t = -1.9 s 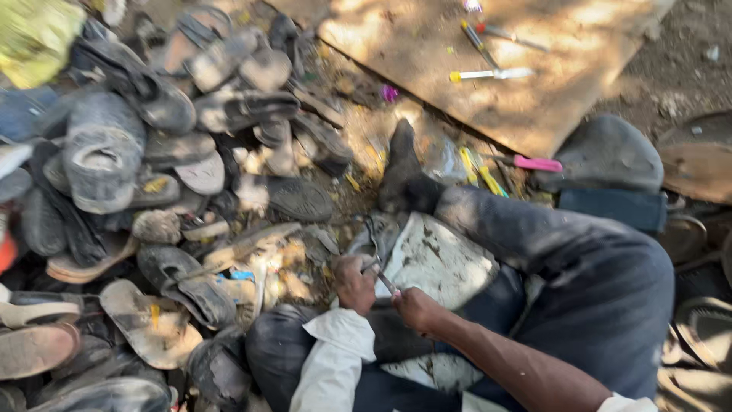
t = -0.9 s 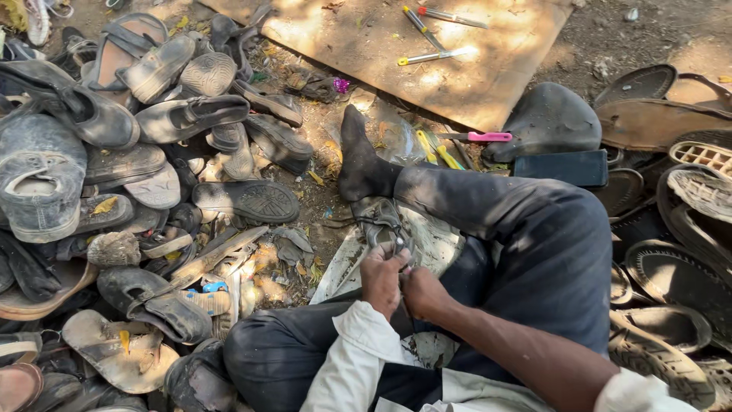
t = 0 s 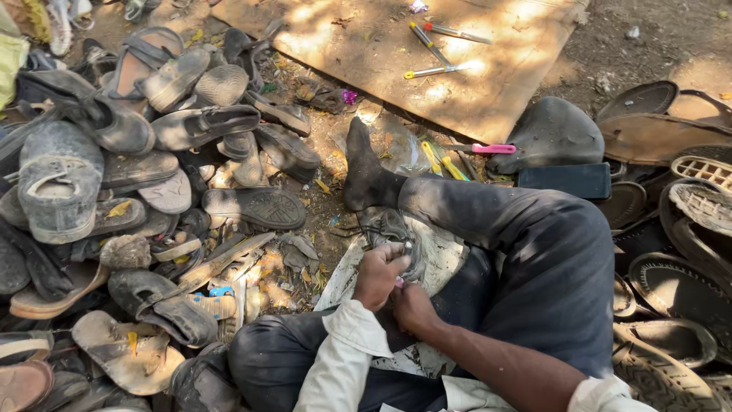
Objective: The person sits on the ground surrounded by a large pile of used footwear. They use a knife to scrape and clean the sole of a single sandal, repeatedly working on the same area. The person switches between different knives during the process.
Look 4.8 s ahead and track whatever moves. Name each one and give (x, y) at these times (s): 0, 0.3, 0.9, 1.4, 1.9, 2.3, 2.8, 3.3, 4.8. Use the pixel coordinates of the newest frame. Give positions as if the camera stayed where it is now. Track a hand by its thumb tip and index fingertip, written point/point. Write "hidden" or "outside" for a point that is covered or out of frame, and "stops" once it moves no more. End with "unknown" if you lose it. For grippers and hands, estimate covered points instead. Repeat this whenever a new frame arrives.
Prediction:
worn dark sandal with brown sole: (391, 246) (400, 253) (340, 269) (331, 277) (331, 276) (327, 272) (340, 273) (342, 253) (349, 235)
pink-handled knife: (399, 282) (411, 298) (389, 253) (387, 268) (383, 276) (378, 286) (376, 277) (378, 257) (371, 299)
left hand: (405, 260)/(406, 251) (391, 272)/(394, 267) (378, 245)/(372, 241) (366, 243)/(361, 245) (358, 240)/(354, 243) (353, 239)/(351, 240) (360, 242)/(355, 246) (375, 252)/(364, 246) (356, 234)/(358, 234)
right hand: (392, 291)/(391, 303) (407, 299)/(400, 312) (390, 253)/(395, 264) (388, 268)/(396, 274) (383, 279)/(390, 288) (381, 293)/(382, 299) (374, 287)/(378, 292) (375, 257)/(381, 274) (374, 303)/(380, 309)

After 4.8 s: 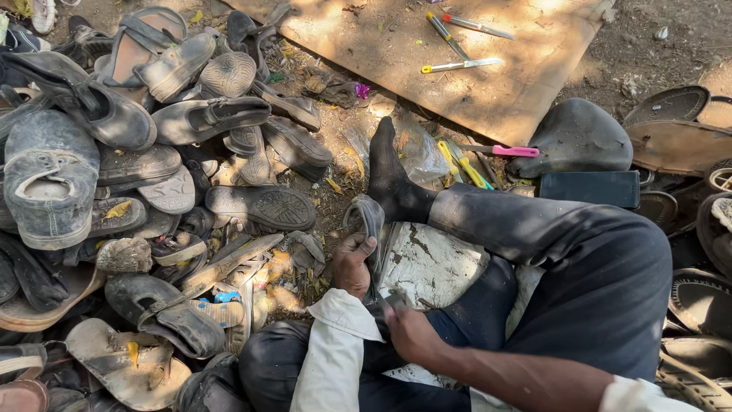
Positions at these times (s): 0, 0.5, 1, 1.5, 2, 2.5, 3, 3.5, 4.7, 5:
worn dark sandal with brown sole: (365, 240) (375, 243) (359, 239) (374, 239) (372, 250) (379, 258) (378, 264) (383, 279) (391, 271) (391, 271)
black strapped sandal upper: hidden hidden hidden hidden hidden hidden (349, 263) (338, 265) (325, 258) (333, 279)
pink-handled knife: (385, 306) (400, 311) (403, 296) (402, 281) (412, 306) (399, 313) (404, 324) (403, 258) (383, 280) (389, 296)
left hand: (373, 239)/(375, 239) (390, 280)/(354, 240) (389, 248)/(370, 252) (401, 259)/(384, 271) (391, 254)/(387, 270) (365, 250)/(374, 261) (352, 260)/(356, 268) (350, 256)/(346, 243) (354, 253)/(349, 255) (348, 251)/(342, 260)
right hand: (388, 310)/(394, 315) (400, 314)/(407, 324) (404, 284)/(403, 296) (403, 280)/(406, 290) (414, 310)/(420, 327) (396, 319)/(394, 331) (406, 319)/(399, 328) (404, 265)/(401, 257) (384, 285)/(391, 291) (393, 306)/(399, 309)

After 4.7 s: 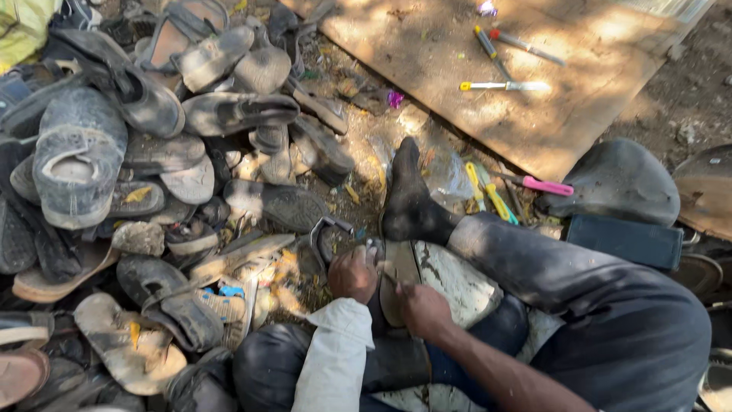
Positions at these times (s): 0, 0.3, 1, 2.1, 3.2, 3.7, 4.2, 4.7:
worn dark sandal with brown sole: (398, 275) (398, 275) (398, 275) (397, 272) (411, 268) (427, 276) hidden hidden
black strapped sandal upper: (341, 254) (347, 276) (303, 345) hidden hidden hidden hidden hidden
pink-handled knife: (395, 284) (400, 298) (408, 324) (420, 280) (422, 268) (455, 262) outside (494, 162)
left hand: (370, 254)/(364, 255) (364, 251)/(357, 258) (300, 308)/(291, 307) (392, 276)/(375, 275) (397, 270)/(388, 266) (388, 256)/(387, 260) (389, 273)/(388, 280) (393, 269)/(388, 288)
right hand: (396, 289)/(401, 295) (402, 310)/(407, 314) (424, 340)/(425, 336) (434, 292)/(434, 291) (428, 289)/(429, 294) (453, 298)/(456, 299) outside (498, 170)/(504, 180)

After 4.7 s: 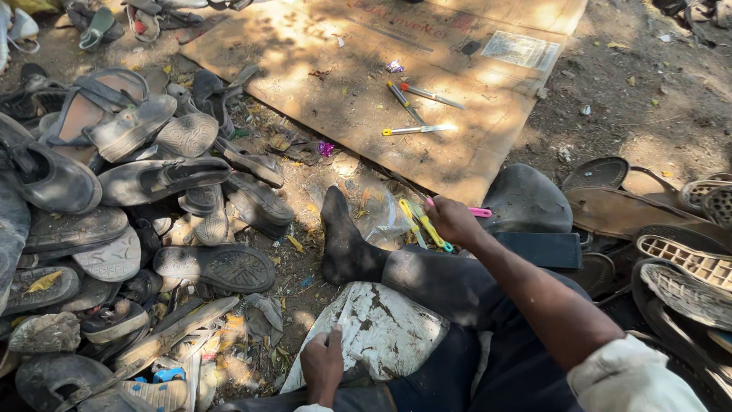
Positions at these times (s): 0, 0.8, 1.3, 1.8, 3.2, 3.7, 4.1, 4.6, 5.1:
pink-handled knife: (423, 199) (402, 223) stops
teal-handled knife: (441, 241) (426, 235) (426, 220) (341, 363) (368, 371) (388, 361) (408, 340) (374, 370) (342, 355)
dusty black sandal: (71, 387) (71, 387) (71, 387) (71, 387) outside outside (295, 366) (297, 345) (302, 337)
left hand: (337, 326)/(335, 348) (341, 330)/(337, 355) (338, 328)/(338, 334) (300, 334)/(320, 329) outside outside (293, 385)/(280, 364) (297, 364)/(290, 350) (312, 353)/(305, 352)
right hand: (427, 210)/(434, 218) (434, 240)/(433, 236) (429, 229)/(432, 220) (350, 366)/(335, 360) (368, 376)/(366, 380) (389, 366)/(386, 366) (410, 347)/(404, 342) (377, 377)/(384, 378) (348, 365)/(355, 359)

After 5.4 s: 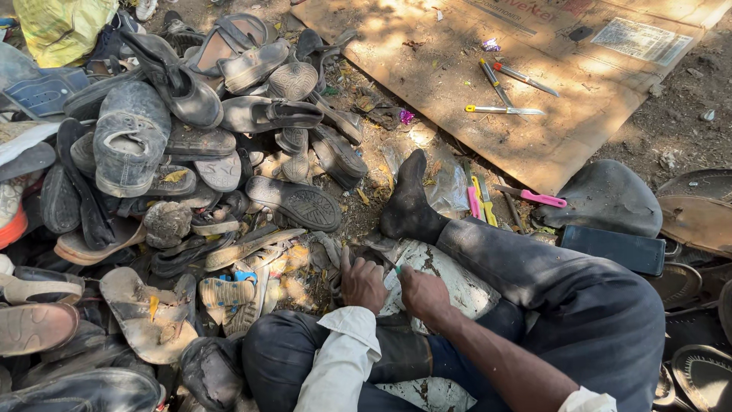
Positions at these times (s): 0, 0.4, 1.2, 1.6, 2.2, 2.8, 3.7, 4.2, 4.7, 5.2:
teal-handled knife: (397, 270) (398, 268) (397, 292) (399, 306) (405, 303) (435, 297) (442, 322) (433, 315) (426, 309) (424, 283)
dusty black sandal: (372, 257) (368, 257) (376, 258) (381, 256) (392, 260) (426, 260) (438, 257) (440, 265) (440, 270) (417, 268)
left hand: (377, 274)/(378, 279) (381, 276)/(383, 276) (380, 267)/(374, 263) (395, 267)/(390, 261) (404, 284)/(394, 288) (441, 269)/(432, 279) (423, 240)/(432, 241) (429, 245)/(437, 249) (429, 290)/(431, 278) (414, 270)/(411, 262)
right hand: (399, 272)/(404, 279) (402, 275)/(406, 277) (399, 296)/(397, 305) (395, 313)/(398, 319) (407, 307)/(408, 316) (436, 311)/(441, 315) (437, 327)/(437, 337) (405, 317)/(402, 316) (424, 300)/(422, 299) (419, 289)/(426, 297)

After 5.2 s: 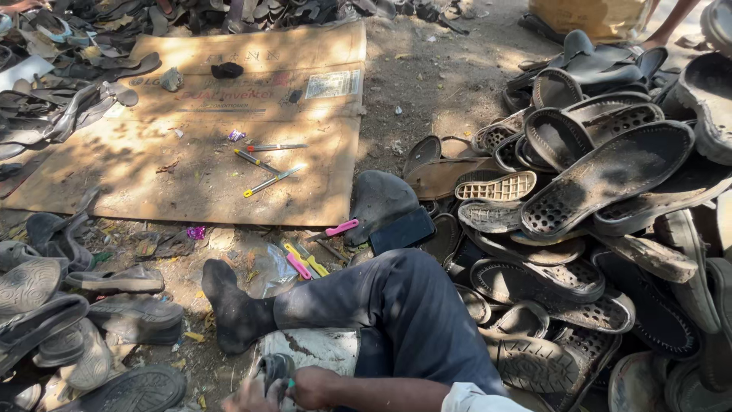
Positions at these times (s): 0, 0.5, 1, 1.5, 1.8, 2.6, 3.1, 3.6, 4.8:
teal-handled knife: (289, 385) (257, 379) (267, 399) outside outside (280, 390) outside outside outside
dusty black sandal: (274, 375) (237, 384) (227, 395) (219, 401) (224, 400) (252, 373) (251, 370) (242, 364) (224, 392)
left hand: (273, 381)/(266, 375) (244, 378)/(239, 384) (231, 379)/(229, 385) (222, 380)/(221, 382) (218, 381)/(216, 379) (261, 397)/(252, 400) (259, 385)/(254, 391) (241, 381)/(248, 380) (202, 398)/(214, 379)
right hand: (287, 397)/(301, 396) (261, 385)/(270, 387) (268, 405)/(280, 405) outside outside (278, 398)/(285, 397) outside outside outside

